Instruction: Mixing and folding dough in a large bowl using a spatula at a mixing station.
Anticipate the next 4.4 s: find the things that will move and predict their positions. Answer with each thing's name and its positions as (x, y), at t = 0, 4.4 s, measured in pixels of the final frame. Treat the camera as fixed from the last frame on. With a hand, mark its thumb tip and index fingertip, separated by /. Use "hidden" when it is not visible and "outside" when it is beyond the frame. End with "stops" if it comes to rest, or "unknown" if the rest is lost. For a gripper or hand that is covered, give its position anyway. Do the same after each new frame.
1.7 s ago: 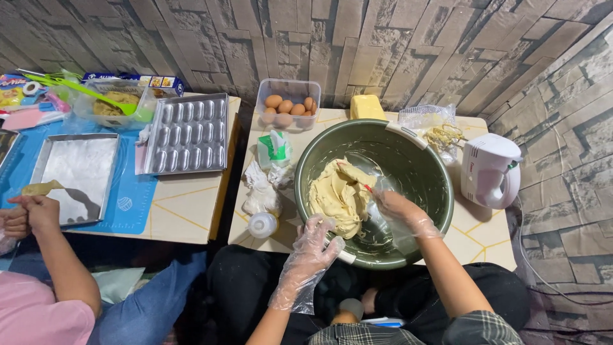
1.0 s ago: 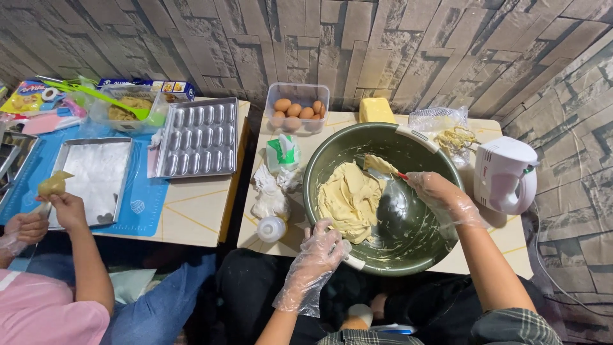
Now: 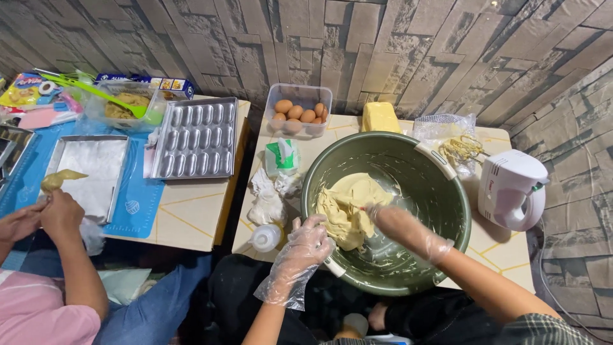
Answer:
large green mixing bowl: (386, 214) (374, 227)
red-handled spatula: (357, 207) (389, 190)
left hand: (329, 243)/(319, 244) (276, 239)/(297, 222)
right hand: (373, 219)/(381, 220) (433, 202)/(401, 202)

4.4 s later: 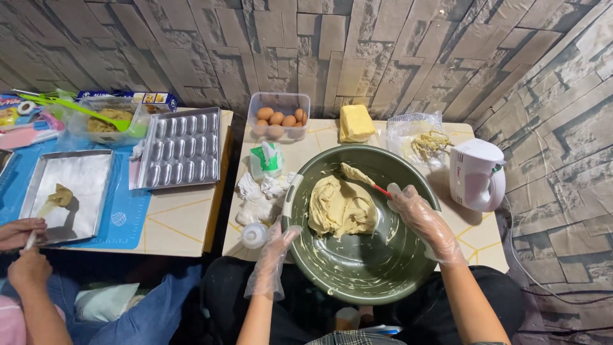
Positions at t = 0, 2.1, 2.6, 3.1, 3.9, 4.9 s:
red-handled spatula: (372, 185) (376, 237) (349, 210) (373, 247) (348, 238) (352, 213)
pale yellow dough: (341, 207) (341, 216) (337, 217) (340, 221) (341, 218) (337, 223)
left hand: (269, 243)/(288, 226) (283, 254)/(304, 242) (328, 271)/(307, 235) (327, 271)/(316, 238) (328, 271)/(314, 236) (327, 300)/(308, 269)
right hand: (412, 193)/(383, 194) (408, 250)/(383, 240) (365, 219)/(357, 216) (406, 247)/(376, 256) (368, 249)/(356, 238) (375, 226)/(374, 227)

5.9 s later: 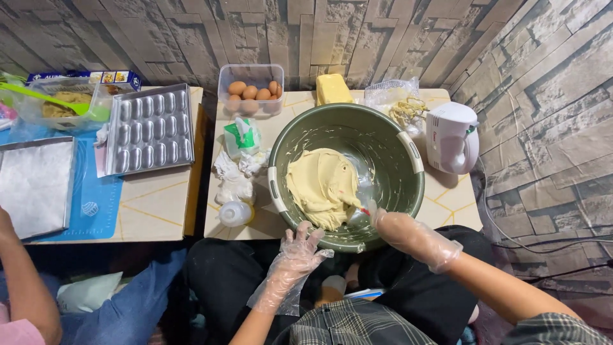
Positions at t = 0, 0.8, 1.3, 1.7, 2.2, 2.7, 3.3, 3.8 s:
red-handled spatula: (361, 207) (355, 200) (394, 189) (374, 182) (358, 160) (332, 166) (351, 205) (339, 189)
left hand: (327, 256)/(321, 233) (322, 253)/(309, 231) (327, 253)/(311, 228) (324, 239)/(316, 237) (321, 229)/(316, 240) (315, 231)/(316, 234) (302, 215)/(299, 206) (359, 263)/(343, 250)
right hand: (387, 208)/(367, 206) (372, 212)/(383, 212) (433, 197)/(408, 201) (382, 188)/(391, 183) (376, 158)/(383, 173) (355, 177)/(338, 162) (377, 224)/(373, 214) (354, 169)/(354, 189)

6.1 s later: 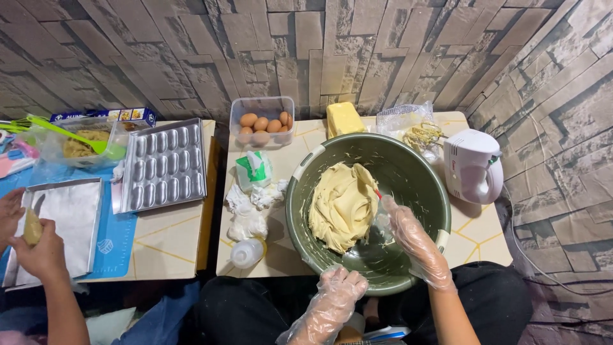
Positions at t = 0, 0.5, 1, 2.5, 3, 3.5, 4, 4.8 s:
red-handled spatula: (375, 191) (366, 190) (367, 219) (370, 187) (356, 183) (334, 197) (366, 240) (388, 191)
left hand: (344, 299)/(357, 287) (343, 297)/(358, 284) (347, 294)/(355, 283) (338, 297)/(352, 283) (333, 290)/(343, 283) stops
right hand: (399, 214)/(381, 196) (400, 229)/(378, 211) (394, 242)/(379, 228) (395, 220)/(378, 201) (387, 204)/(368, 187) (366, 210)/(343, 196) (412, 249)/(384, 242) (432, 207)/(409, 202)

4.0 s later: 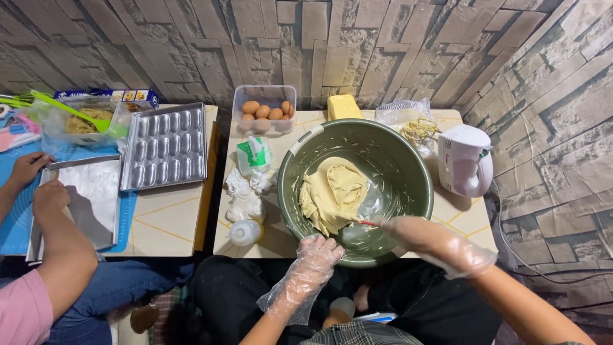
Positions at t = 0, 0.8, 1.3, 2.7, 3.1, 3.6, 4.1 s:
large green mixing bowl: (355, 193) (353, 192) (355, 192) (354, 191) (356, 191) (355, 190) (347, 183)
red-handled spatula: (360, 221) (383, 177) (362, 163) (389, 216) (357, 226) (328, 213) (323, 191)
left hand: (325, 264)/(337, 255) (323, 265)/(334, 257) (322, 267)/(334, 258) (347, 273)/(336, 258) (345, 269)/(339, 257) (342, 269)/(337, 257) (345, 262)/(337, 251)
right hand: (403, 231)/(377, 224) (424, 193)/(403, 188) (374, 173)/(371, 168) (406, 197)/(400, 200) (378, 215)/(382, 225) (372, 222)/(344, 222) (337, 199)/(340, 207)

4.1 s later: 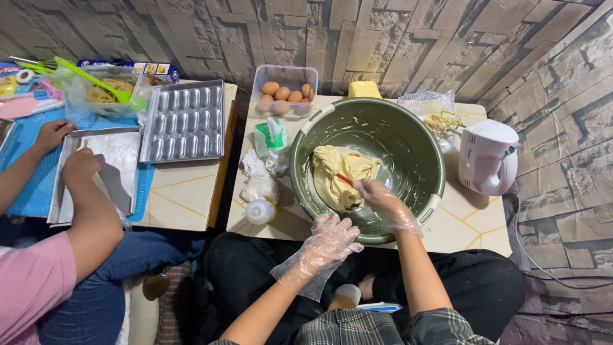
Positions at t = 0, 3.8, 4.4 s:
red-handled spatula: (341, 177) (370, 192) (348, 174)
right hand: (355, 186)/(356, 195) (442, 197)/(402, 202) (377, 197)/(353, 188)

